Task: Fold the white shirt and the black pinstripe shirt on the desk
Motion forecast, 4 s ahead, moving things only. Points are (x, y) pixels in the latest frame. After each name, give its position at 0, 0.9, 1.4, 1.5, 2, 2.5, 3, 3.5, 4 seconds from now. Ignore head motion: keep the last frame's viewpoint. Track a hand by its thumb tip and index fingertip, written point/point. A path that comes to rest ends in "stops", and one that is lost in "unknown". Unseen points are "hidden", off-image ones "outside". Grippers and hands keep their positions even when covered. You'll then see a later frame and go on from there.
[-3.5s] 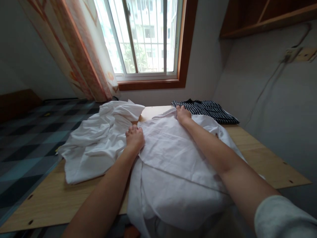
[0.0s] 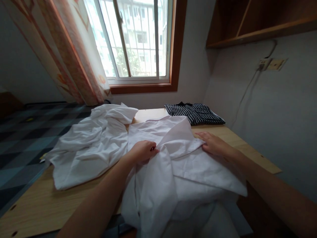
white long-sleeved dress shirt: (174, 167) (174, 165) (174, 165) (174, 165) (173, 165) (173, 166) (175, 162) (174, 162) (177, 160)
left hand: (158, 151)/(152, 155) (161, 146)/(156, 150) (162, 145)/(155, 149) (161, 140)/(157, 146) (161, 146)/(158, 148) (161, 150)/(158, 146) (161, 148)/(158, 150) (154, 143)/(152, 144) (154, 139)/(152, 144)
right hand: (204, 144)/(195, 134) (202, 135)/(199, 135) (199, 137)/(196, 133) (201, 134)/(198, 134) (205, 135)/(202, 134) (193, 121)/(194, 118) (190, 110)/(190, 111) (183, 108)/(185, 107) (192, 120)/(194, 123)

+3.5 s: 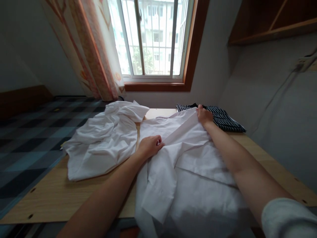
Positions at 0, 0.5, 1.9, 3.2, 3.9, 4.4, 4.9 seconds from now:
left hand: (163, 144)/(161, 145) (163, 140)/(160, 145) (165, 154)/(149, 156) (155, 150)/(147, 152) (160, 162)/(151, 153) (158, 177)/(147, 172) (165, 161)/(158, 164)
right hand: (197, 109)/(199, 109) (206, 123)/(208, 127) (213, 136)/(211, 136) (204, 138)/(201, 140) (198, 144)/(195, 138) stops

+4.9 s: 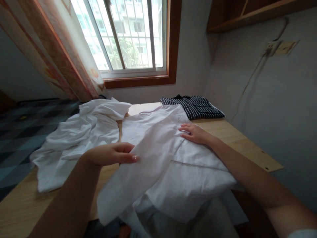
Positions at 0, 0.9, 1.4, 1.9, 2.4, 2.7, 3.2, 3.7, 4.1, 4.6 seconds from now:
left hand: (142, 157)/(137, 161) (162, 159)/(164, 146) (150, 166)/(152, 154) (146, 179)/(149, 159) (146, 181)/(150, 160) (147, 174)/(148, 156) (159, 139)/(159, 130) (147, 130)/(144, 124) (138, 127)/(131, 122) (137, 126)/(129, 122)
right hand: (181, 135)/(178, 130) (182, 134)/(179, 130) (154, 152)/(149, 145) (169, 124)/(166, 118) (173, 115)/(175, 111) stops

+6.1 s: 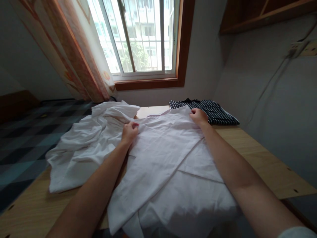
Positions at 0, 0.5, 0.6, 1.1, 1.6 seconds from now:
white long-sleeved dress shirt: (174, 165) (176, 166) (177, 164) (172, 150) (171, 153)
left hand: (136, 128)/(139, 125) (134, 120)/(138, 119) (135, 116)/(139, 114) (138, 109)/(138, 101) (148, 136)/(149, 128)
right hand: (191, 115)/(190, 114) (190, 111)/(187, 108) (190, 107)/(188, 104) (184, 99)/(184, 93) (175, 138)/(172, 131)

